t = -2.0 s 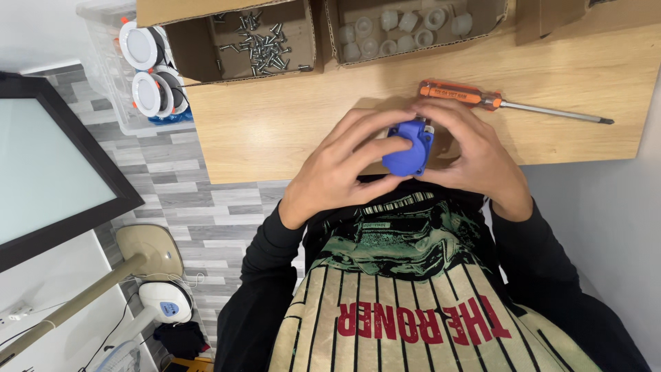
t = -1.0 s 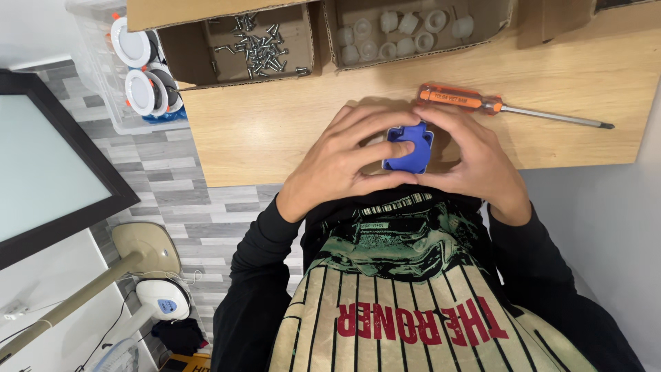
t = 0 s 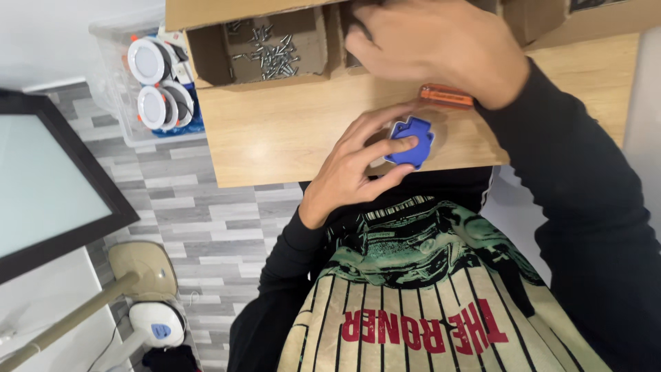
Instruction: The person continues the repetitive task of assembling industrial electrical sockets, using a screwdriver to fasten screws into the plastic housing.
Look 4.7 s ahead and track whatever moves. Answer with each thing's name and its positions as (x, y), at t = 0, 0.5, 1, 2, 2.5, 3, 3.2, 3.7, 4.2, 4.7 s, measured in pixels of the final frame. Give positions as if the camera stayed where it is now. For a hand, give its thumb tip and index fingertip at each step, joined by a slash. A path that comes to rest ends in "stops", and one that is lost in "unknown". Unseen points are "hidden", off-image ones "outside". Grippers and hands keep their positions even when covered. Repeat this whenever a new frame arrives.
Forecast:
blue and white industrial socket: (410, 143) (408, 145) (400, 142) (398, 150) (413, 158) (412, 169) (411, 168) (415, 161) (406, 158) (407, 153)
orange-handled screwdriver: (460, 99) (460, 99) (460, 99) (460, 99) (460, 99) (460, 99) (460, 99) (460, 99) (475, 116) (566, 72)
white plastic gland cap: hidden hidden hidden (427, 146) (433, 150) (442, 154) (440, 154) hidden hidden hidden
left hand: (412, 168)/(416, 145) (427, 176)/(421, 141) (408, 158)/(414, 137) (403, 168)/(408, 155) (425, 180)/(436, 183) (419, 193)/(429, 196) (418, 194)/(429, 196) (423, 188)/(439, 196) (410, 165)/(416, 158) (413, 166)/(419, 152)
right hand: (357, 29)/(381, 43) (375, 34)/(378, 33) (404, 101)/(402, 89) (424, 149)/(426, 141) (446, 133)/(429, 137) (450, 175)/(448, 145) (443, 162)/(438, 149) (450, 129)/(434, 145) (451, 109)/(459, 84) (656, 84)/(614, 89)

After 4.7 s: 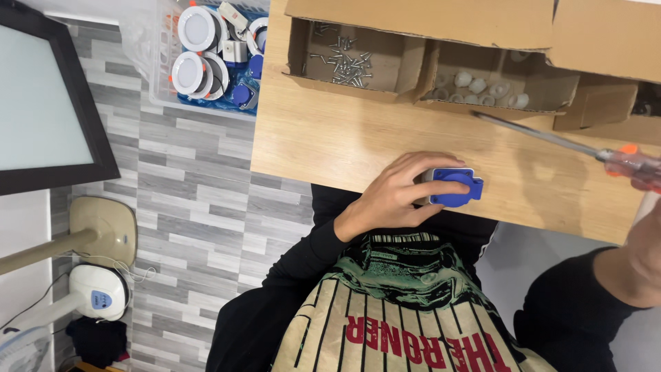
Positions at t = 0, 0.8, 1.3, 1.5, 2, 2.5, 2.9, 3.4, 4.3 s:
orange-handled screwdriver: (605, 156) (419, 67) (460, 76) (477, 76) (558, 141) (550, 164) (556, 164) (598, 179) (574, 162)
small silver screw: hidden hidden hidden (378, 56) (399, 114) (394, 146) (403, 158) (434, 177) (472, 170)
left hand: (446, 199)/(464, 188) (455, 201)/(466, 182) (457, 200)/(467, 180) (462, 210)/(467, 176) (402, 150)/(395, 120) (401, 152)/(400, 140) (408, 163)/(409, 155) (452, 206)/(443, 156) (462, 212)/(462, 161)
right hand: outside/(627, 182) (439, 87)/(457, 73) (507, 99)/(565, 83) (530, 103)/(589, 86) (655, 170)/(623, 145) (649, 187)/(614, 166) (657, 182)/(622, 155) outside/(654, 157) outside/(638, 101)

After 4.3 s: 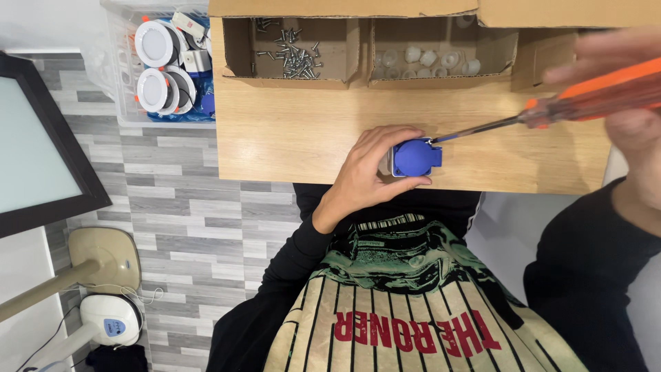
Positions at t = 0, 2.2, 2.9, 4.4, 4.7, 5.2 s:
orange-handled screwdriver: (527, 117) (481, 138) (484, 146) (480, 145) (485, 148) (477, 144)
right hand: (620, 106)/(579, 43) (487, 161)/(521, 79) (552, 142)/(499, 137) (476, 190)/(525, 106) (556, 157)/(515, 135) (452, 166)/(543, 119)

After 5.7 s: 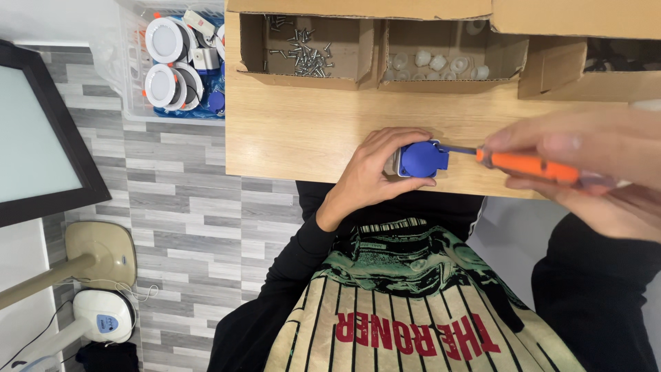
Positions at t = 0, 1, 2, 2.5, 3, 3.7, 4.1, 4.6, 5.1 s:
orange-handled screwdriver: (482, 154) (478, 153) (475, 146) (482, 138) (519, 89) (384, 45) (395, 40) (483, 120) (478, 167)
small silver screw: hidden hidden hidden hidden hidden hidden hidden (338, 81) (338, 145)
left hand: (434, 188)/(428, 138) (435, 189)/(428, 139) (435, 186)/(427, 138) (442, 182)/(422, 138) (440, 179)/(426, 138) (443, 183)/(428, 138) (441, 183)/(427, 138) (351, 142)/(341, 117) (350, 146)/(351, 134)
right hand: (548, 157)/(499, 151) (513, 186)/(491, 146) (499, 171)/(500, 126) (482, 141)/(581, 69) (624, 123)/(596, 103) (409, 64)/(447, 37) (430, 60)/(475, 43) (557, 146)/(657, 138) (555, 182)/(625, 170)

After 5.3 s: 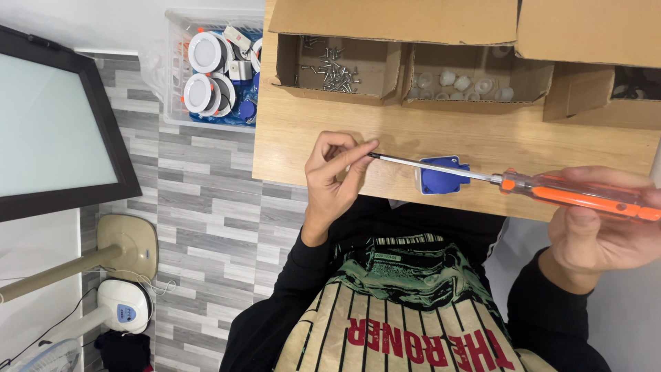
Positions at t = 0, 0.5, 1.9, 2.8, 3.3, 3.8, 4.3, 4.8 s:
orange-handled screwdriver: (501, 180) (517, 176) (626, 197) (566, 189) (533, 187) (536, 192) (531, 197) (526, 190)
small silver screw: (368, 154) (372, 154) (453, 181) (461, 183) stops
left hand: (372, 154)/(373, 142) (371, 156)/(371, 150) (447, 206)/(451, 148) (439, 196)/(456, 154) (443, 197)/(457, 157) stops
right hand: (581, 201)/(654, 185) (606, 196)/(600, 175) outside outside/(639, 152) (597, 207)/(567, 149) (541, 184)/(596, 193) (572, 241)/(568, 179) (562, 237)/(610, 223)

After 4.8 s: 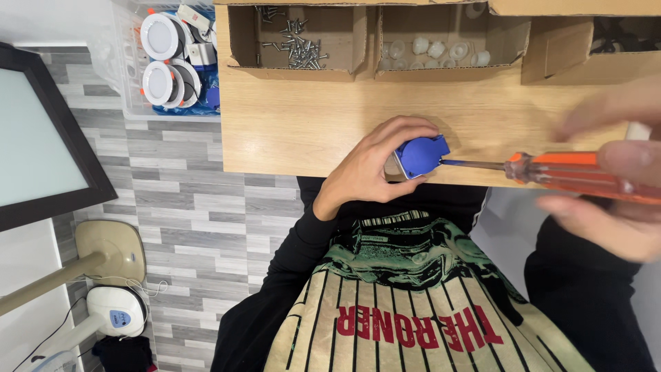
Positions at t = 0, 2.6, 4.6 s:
blue and white industrial socket: (420, 156) (417, 137) (421, 139)
orange-handled screwdriver: (509, 166) (521, 161) (481, 133)
left hand: (428, 181)/(435, 135) (437, 177)/(423, 115) (438, 178)/(425, 117)
right hand: (548, 213)/(594, 195) (462, 189)/(476, 116) (463, 163)/(477, 108)

